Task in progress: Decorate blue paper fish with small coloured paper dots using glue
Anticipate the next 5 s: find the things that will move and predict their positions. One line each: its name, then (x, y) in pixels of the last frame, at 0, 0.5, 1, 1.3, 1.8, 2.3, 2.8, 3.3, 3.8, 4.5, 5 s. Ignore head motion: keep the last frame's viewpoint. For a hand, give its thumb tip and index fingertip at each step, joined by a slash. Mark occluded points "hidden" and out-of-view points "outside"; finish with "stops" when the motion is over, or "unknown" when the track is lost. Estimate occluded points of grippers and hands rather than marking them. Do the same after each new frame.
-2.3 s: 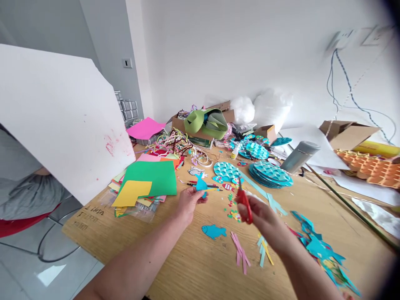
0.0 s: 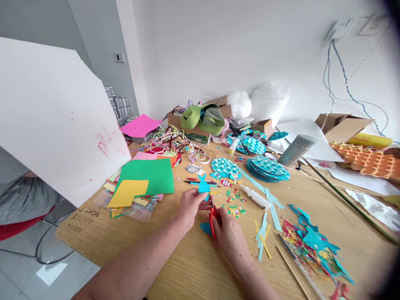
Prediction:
blue paper fish with yellow stripes: (204, 187) (199, 183) (193, 177) (194, 178) (197, 181) (201, 185) (201, 184) (209, 191) (214, 196) stops
red-handled scissors: (213, 217) (216, 216) (198, 220) stops
short yellow paper strip: (215, 194) (212, 197) (209, 200) (209, 200) (209, 200) (211, 200) stops
left hand: (211, 193)/(209, 194) (205, 189)/(203, 190) (199, 183)/(196, 185) (200, 187)/(198, 184) (199, 188)/(197, 187) (199, 189)/(197, 190) (198, 187)/(196, 187) (206, 195)/(205, 190) (212, 199)/(211, 196) (212, 201)/(212, 198) (213, 203)/(213, 197)
right hand: (212, 214)/(215, 222) (214, 213)/(218, 221) (200, 220)/(203, 222) (212, 199)/(209, 201) (212, 200)/(210, 200) (215, 201)/(212, 203) (212, 193)/(214, 199) (215, 199)/(217, 202) (216, 199)/(222, 200) stops

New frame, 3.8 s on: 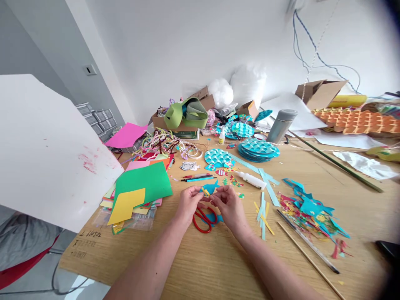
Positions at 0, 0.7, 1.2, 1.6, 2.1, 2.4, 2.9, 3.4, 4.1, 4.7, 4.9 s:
right hand: (210, 193)/(218, 192) (212, 192)/(220, 191) (211, 193)/(219, 192) (210, 194)/(217, 192) (214, 190)/(214, 194) (212, 191)/(213, 197) (208, 194)/(210, 205) stops

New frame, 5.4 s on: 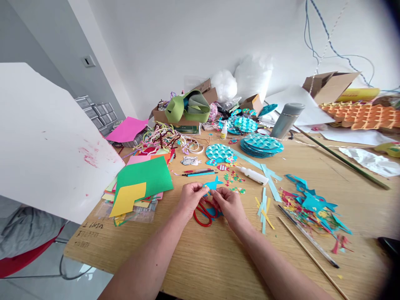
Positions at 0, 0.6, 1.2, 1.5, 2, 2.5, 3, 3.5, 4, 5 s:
blue paper fish with yellow stripes: (212, 186) (211, 186) (211, 187) (211, 187) (212, 186) (212, 194) (212, 195) (212, 195) (211, 185) (207, 186)
left hand: (210, 188)/(209, 191) (209, 187)/(208, 191) (209, 187)/(208, 192) (209, 186)/(207, 190) (209, 187)/(208, 188) (212, 197)/(212, 201) (212, 197)/(212, 201) (213, 197)/(212, 200) (207, 186)/(206, 188) (208, 185)/(204, 186)
right hand: (210, 189)/(214, 199) (212, 186)/(213, 200) (209, 189)/(212, 200) (210, 189)/(212, 200) (218, 183)/(217, 195) (212, 193)/(214, 195) (212, 194)/(214, 199) (211, 194)/(214, 199) (211, 190)/(216, 197) (273, 224)/(273, 228)

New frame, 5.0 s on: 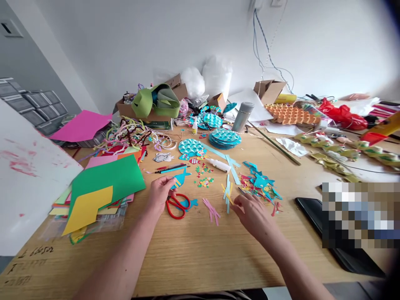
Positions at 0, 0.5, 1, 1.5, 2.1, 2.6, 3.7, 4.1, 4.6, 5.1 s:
blue paper fish with yellow stripes: (179, 180) (180, 180) (181, 180) (181, 181) (179, 181) (182, 181) (180, 183) (183, 183) stops
long yellow paper strip: (227, 196) (228, 196) (229, 196) (208, 195) (181, 183) stops
left hand: (179, 179)/(177, 181) (179, 179)/(177, 181) (179, 179)/(178, 182) (180, 180)/(178, 181) (178, 179)/(178, 180) (181, 181)/(180, 179) (181, 180)/(178, 180) (183, 182)/(180, 181) (185, 182)/(183, 183) (186, 183)/(184, 185)
right hand: (235, 204)/(235, 207) (240, 207)/(237, 211) (242, 205)/(241, 210) (221, 196)/(227, 207) (189, 185)/(192, 192) (190, 187)/(194, 193) (190, 185)/(193, 192) (184, 187)/(190, 194) stops

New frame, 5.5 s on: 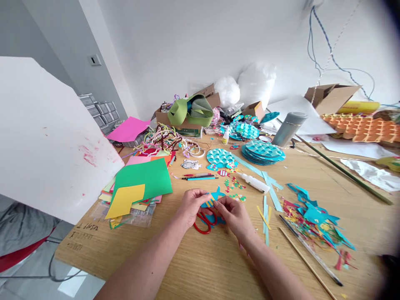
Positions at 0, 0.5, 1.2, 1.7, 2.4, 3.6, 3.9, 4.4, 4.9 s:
blue paper fish with yellow stripes: (214, 198) (214, 198) (212, 200) (213, 199) (209, 195) (183, 177) (189, 180) (194, 184) (195, 185)
red-handled scissors: (204, 218) (204, 218) (204, 218) (204, 218) (204, 218) (206, 208) (209, 204) stops
long yellow paper strip: (214, 200) (213, 200) (214, 205) (213, 203) (215, 201) (191, 179) (198, 180) (203, 182) (203, 182)
left hand: (214, 196)/(212, 197) (214, 196)/(212, 197) (216, 197)/(213, 198) (215, 197)/(212, 200) (213, 195)/(209, 200) (187, 176)/(183, 178) (194, 180)/(190, 180) (200, 184)/(195, 182) (201, 186)/(195, 184)
right hand: (213, 200)/(216, 209) (212, 200)/(216, 209) (213, 202)/(217, 209) (212, 202)/(216, 209) (221, 195)/(217, 204) (218, 211)/(210, 210) (209, 208)/(209, 207) stops

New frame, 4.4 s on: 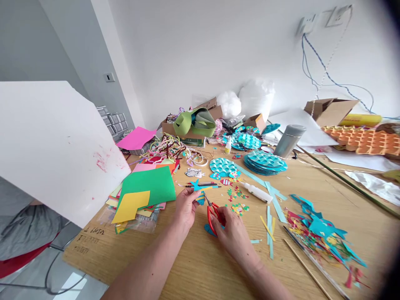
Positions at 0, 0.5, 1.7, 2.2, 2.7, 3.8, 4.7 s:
red-handled scissors: (212, 212) (213, 213) (213, 213) (212, 214) (213, 213) (213, 221) (213, 221)
long yellow paper strip: (206, 190) (206, 190) (208, 193) (207, 193) (208, 193) (215, 197) (217, 193)
left hand: (203, 191)/(198, 189) (204, 193)/(199, 192) (206, 195)/(200, 194) (206, 195)/(200, 194) (206, 195)/(201, 194) (195, 188)/(190, 187) (199, 193)/(196, 190)
right hand: (212, 215)/(215, 218) (213, 214)/(216, 219) (214, 215)/(217, 219) (213, 213)/(214, 218) (213, 212)/(213, 220) (219, 209)/(217, 209) (222, 195)/(221, 200)

